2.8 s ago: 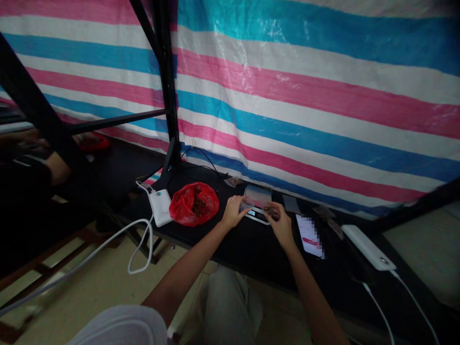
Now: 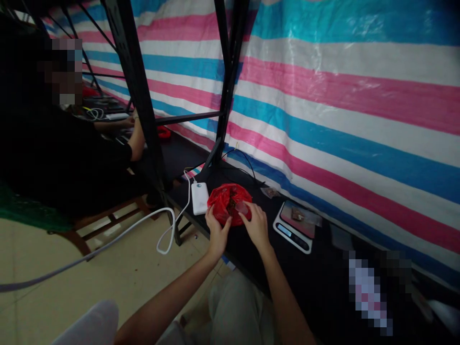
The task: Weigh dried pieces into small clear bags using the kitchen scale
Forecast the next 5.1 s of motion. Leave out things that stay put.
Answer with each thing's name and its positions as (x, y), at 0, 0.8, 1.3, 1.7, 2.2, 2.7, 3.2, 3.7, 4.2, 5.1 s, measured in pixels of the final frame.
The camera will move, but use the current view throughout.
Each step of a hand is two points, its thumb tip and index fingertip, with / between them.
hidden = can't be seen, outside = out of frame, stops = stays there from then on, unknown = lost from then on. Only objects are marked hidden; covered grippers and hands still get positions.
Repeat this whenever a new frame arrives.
small clear bag of dried pieces: (300, 216) (300, 216) (300, 216) (300, 216) (300, 216) (300, 216) (311, 219) (309, 215) (302, 209) (297, 209)
small clear scoop cup: (242, 208) (254, 214) (250, 213) (248, 211) (243, 212) (268, 214) (335, 238) (333, 234) (322, 211) (310, 208)
red plastic bag of dried pieces: (229, 203) (245, 203) (248, 205) (246, 204) (243, 206) (241, 206) (234, 205) stops
left hand: (228, 217)/(214, 206) (238, 206)/(230, 194) (237, 204)/(238, 198) (236, 200)/(236, 196) (234, 198)/(234, 197) (229, 200)/(228, 193) (307, 228)/(316, 209) (317, 224)/(320, 212) (307, 217)/(303, 201) (307, 218)/(305, 206)
right hand: (242, 213)/(243, 204) (256, 218)/(257, 212) (254, 217)/(251, 209) (252, 217)/(246, 206) (242, 217)/(238, 207) (266, 219)/(269, 210) (330, 235)/(343, 234) (329, 233)/(340, 232) (319, 215)/(324, 206) (313, 209)/(304, 207)

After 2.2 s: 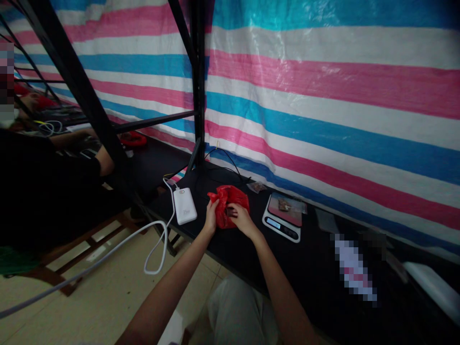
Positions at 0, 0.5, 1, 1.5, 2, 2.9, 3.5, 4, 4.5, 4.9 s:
small clear scoop cup: (231, 212) (255, 210) (320, 221) (317, 218) (305, 198) (293, 197) (319, 224) (312, 225) stops
left hand: (219, 199)/(220, 197) (214, 202)/(212, 195) (293, 217)/(299, 198) (302, 211)/(304, 198) (292, 206)/(287, 191) (292, 207)/(290, 195) (293, 198)/(290, 185) (265, 193)/(267, 193) (268, 194)/(270, 194) (269, 195)/(271, 196)
right hand: (230, 217)/(225, 208) (253, 215)/(255, 205) (315, 220)/(326, 217) (314, 218)/(323, 215) (302, 202)/(306, 193) (296, 198)/(288, 197) (315, 225)/(322, 219) (308, 227)/(316, 218) stops

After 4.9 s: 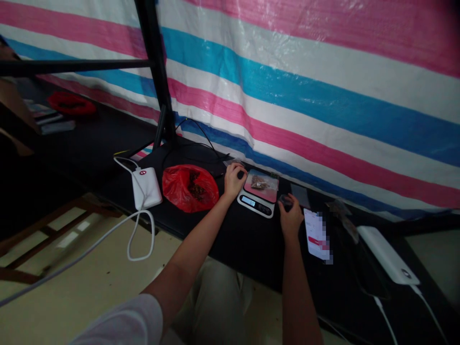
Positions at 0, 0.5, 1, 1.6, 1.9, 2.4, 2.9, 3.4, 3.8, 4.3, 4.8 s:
small clear scoop cup: (285, 201) (235, 195) (210, 200) (202, 195) (200, 193) (200, 191) (201, 190) (277, 184) (294, 190) (290, 189) (283, 182)
left hand: (246, 174)/(248, 174) (191, 181)/(187, 161) (199, 174)/(202, 173) (199, 181)/(201, 174) (196, 170)/(195, 172) (199, 166)/(195, 172) (198, 163)/(194, 166) (246, 187)/(250, 172) (276, 194)/(277, 172) (273, 197)/(273, 180) (267, 186)/(271, 178)
right hand: (282, 201)/(289, 194) (233, 199)/(239, 186) (209, 205)/(212, 199) (204, 198)/(206, 195) (205, 195)/(204, 191) (206, 196)/(203, 191) (198, 197)/(198, 186) (273, 184)/(279, 176) (290, 190)/(301, 187) (287, 188)/(293, 184) (281, 186)/(285, 176)

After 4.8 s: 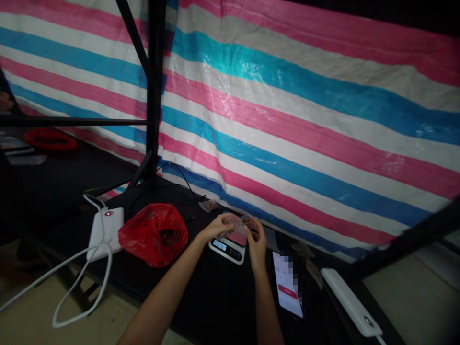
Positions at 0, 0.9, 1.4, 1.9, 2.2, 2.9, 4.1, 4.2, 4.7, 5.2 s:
small clear bag of dried pieces: (233, 225) (232, 223) (234, 221) (230, 225) (230, 225) (230, 225) (215, 260) (218, 262) stops
small clear scoop cup: (249, 223) (244, 222) (260, 234) (257, 241) (257, 238) (256, 235) (255, 239) stops
left hand: (234, 227)/(239, 220) (240, 232)/(242, 224) (242, 229)/(240, 214) (223, 212)/(225, 207) (217, 214)/(219, 215) (204, 241)/(206, 241) (224, 261)/(226, 256) (227, 275)/(230, 258) (225, 257)/(224, 254) (219, 249)/(219, 249)
right hand: (247, 227)/(250, 218) (243, 226)/(238, 219) (255, 234)/(260, 228) (253, 240)/(260, 231) (252, 240)/(262, 230) (257, 240)/(258, 231) (221, 252)/(222, 249) (227, 253)/(229, 250) (230, 254)/(231, 246) (231, 253)/(229, 254)

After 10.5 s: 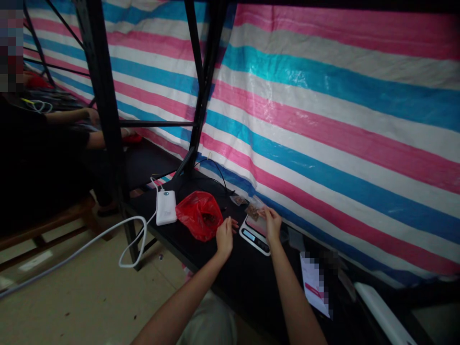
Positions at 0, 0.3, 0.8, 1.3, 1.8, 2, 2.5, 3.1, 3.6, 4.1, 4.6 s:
small clear bag of dried pieces: (255, 209) (238, 200) stops
empty small clear bag: hidden hidden (295, 238) (296, 238) (271, 224) (247, 222) (241, 229) (245, 229) (245, 231) (248, 242) (252, 243)
left hand: (229, 217)/(237, 224) (232, 218)/(240, 228) (237, 219)/(242, 229) (237, 221)/(241, 230) (255, 241)/(252, 237) (252, 239)/(252, 238) (252, 240)/(251, 243) (248, 238)/(246, 242) (249, 243)/(247, 246) (259, 257)/(264, 240) (260, 260)/(263, 236)
right hand: (265, 206)/(261, 207) (243, 204)/(242, 198) (299, 251)/(297, 242) (303, 241)/(301, 239) (271, 234)/(269, 233) (255, 237)/(252, 235) (254, 238)/(251, 236) (259, 238)/(255, 238) (255, 239)/(255, 235) (257, 239)/(253, 239) (259, 240)/(256, 236)

